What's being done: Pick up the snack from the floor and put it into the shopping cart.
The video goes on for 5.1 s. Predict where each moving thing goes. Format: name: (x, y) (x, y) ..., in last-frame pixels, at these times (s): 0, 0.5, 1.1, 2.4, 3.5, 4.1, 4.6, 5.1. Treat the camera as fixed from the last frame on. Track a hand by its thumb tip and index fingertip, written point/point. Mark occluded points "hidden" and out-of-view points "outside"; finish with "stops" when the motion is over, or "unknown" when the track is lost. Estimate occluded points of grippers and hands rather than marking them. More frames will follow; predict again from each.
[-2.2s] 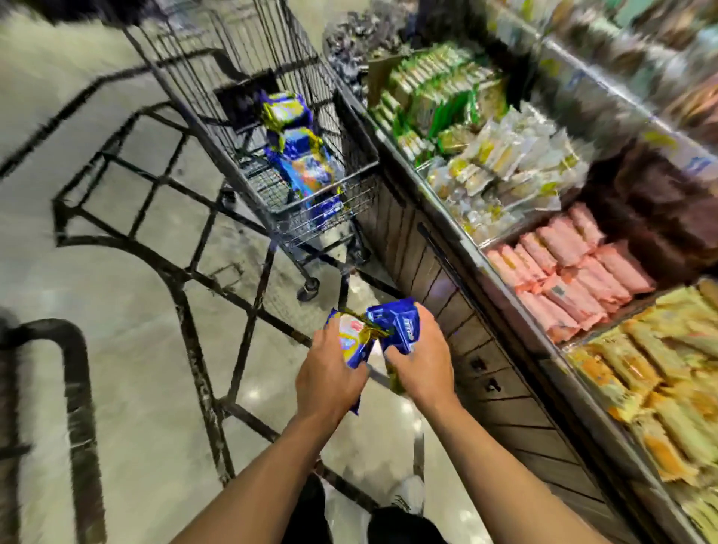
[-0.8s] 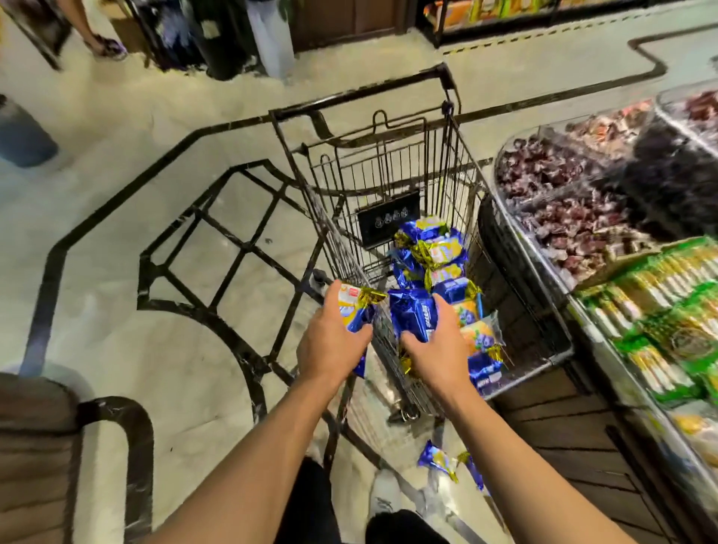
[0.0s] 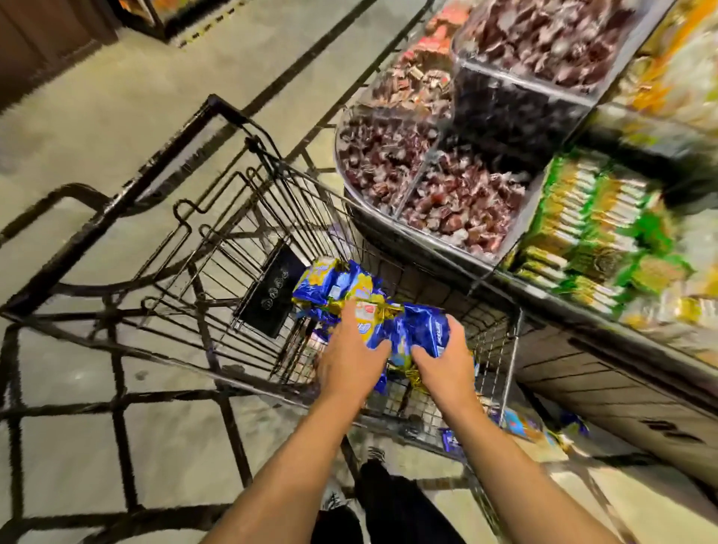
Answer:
blue and yellow snack packet: (368, 324) (425, 315) (430, 330) hidden (421, 333) stops
blue and yellow snack packet: (425, 333) (477, 329) (471, 351) (475, 362) stops
left hand: (389, 337)/(350, 294) (443, 324)/(418, 288) (443, 338)/(425, 307) (488, 347)/(496, 303) outside outside outside/(702, 452) (586, 456)/(583, 431)
right hand: (415, 348)/(437, 318) (465, 337)/(496, 325) (458, 359)/(489, 346) (514, 381)/(539, 360) outside outside outside (617, 479)/(620, 465)

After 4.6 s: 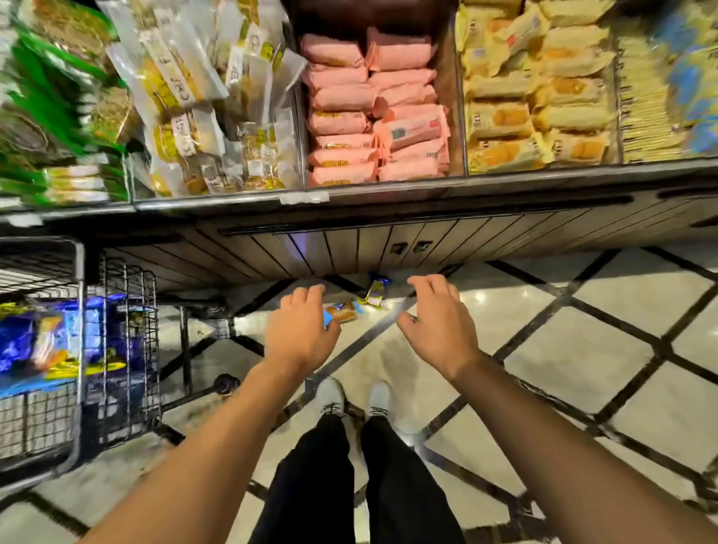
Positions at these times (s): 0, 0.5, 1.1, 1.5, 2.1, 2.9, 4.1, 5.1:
bread in clear and light blue wrapper: (342, 313) (342, 313) (342, 313) (351, 311) (345, 306) (283, 329) outside outside
blue and yellow snack packet: (377, 290) (377, 290) (377, 290) (375, 287) (372, 293) (333, 322) outside outside
left hand: (336, 314)/(319, 282) (347, 317)/(340, 296) (351, 317)/(350, 294) (353, 315)/(351, 294) (353, 303)/(344, 296) (301, 332)/(263, 309) outside outside
right hand: (405, 308)/(411, 278) (373, 321)/(379, 306) (370, 295)/(383, 285) (362, 292)/(383, 275) (366, 300)/(379, 281) (318, 351)/(342, 287) outside outside

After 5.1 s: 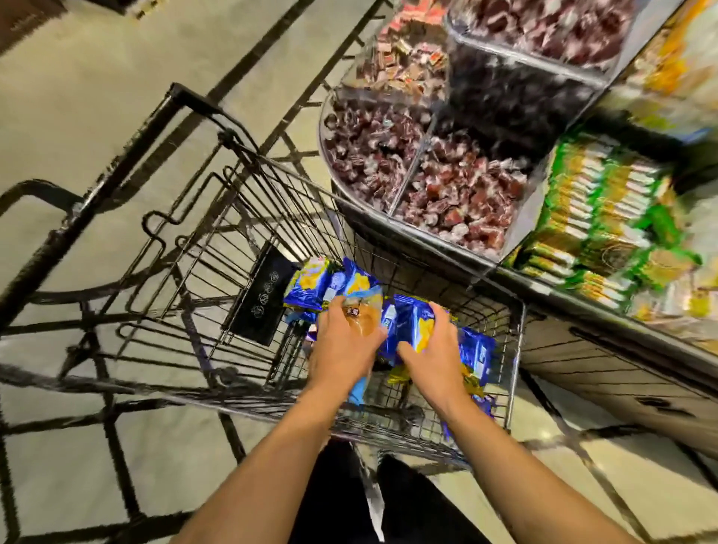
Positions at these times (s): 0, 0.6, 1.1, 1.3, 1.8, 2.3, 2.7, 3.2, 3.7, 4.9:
bread in clear and light blue wrapper: (361, 322) (380, 288) (384, 299) (385, 299) (376, 307) stops
blue and yellow snack packet: (414, 330) (420, 304) (414, 316) (412, 318) (411, 325) stops
left hand: (383, 324)/(340, 293) (398, 291)/(367, 267) (397, 303)/(370, 279) (398, 307)/(371, 283) (405, 315)/(396, 285) (511, 431)/(509, 394) outside outside/(654, 508) (641, 492)/(621, 460) (480, 430)/(476, 405)
right hand: (399, 346)/(430, 304) (406, 315)/(436, 286) (396, 321)/(432, 295) (393, 322)/(432, 297) (433, 333)/(460, 309) (566, 463)/(588, 439) outside outside (673, 501)/(666, 470) (495, 411)/(487, 391)

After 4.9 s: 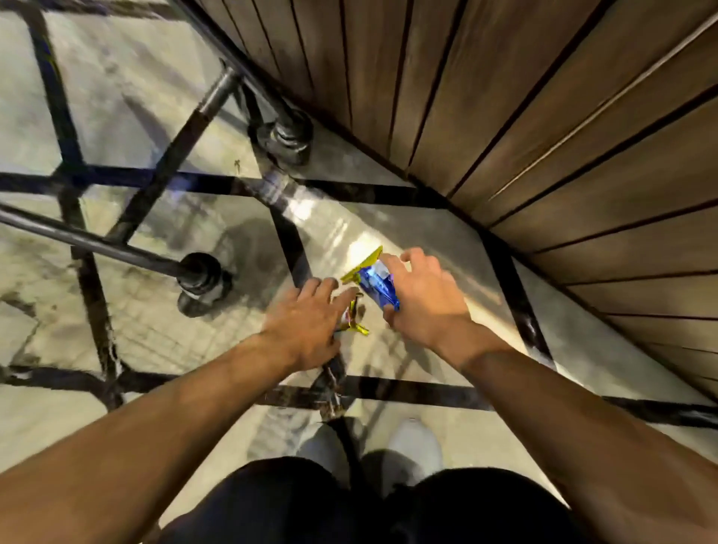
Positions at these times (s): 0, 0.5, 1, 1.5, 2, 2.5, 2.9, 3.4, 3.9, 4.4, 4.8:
blue and yellow snack packet: (349, 317) (341, 316) (322, 310) hidden hidden hidden hidden hidden hidden hidden hidden
left hand: (340, 336)/(353, 282) (323, 327)/(355, 289) (317, 322)/(313, 263) unknown
right hand: (389, 303)/(386, 254) (373, 304)/(373, 264) (392, 297)/(390, 253) unknown

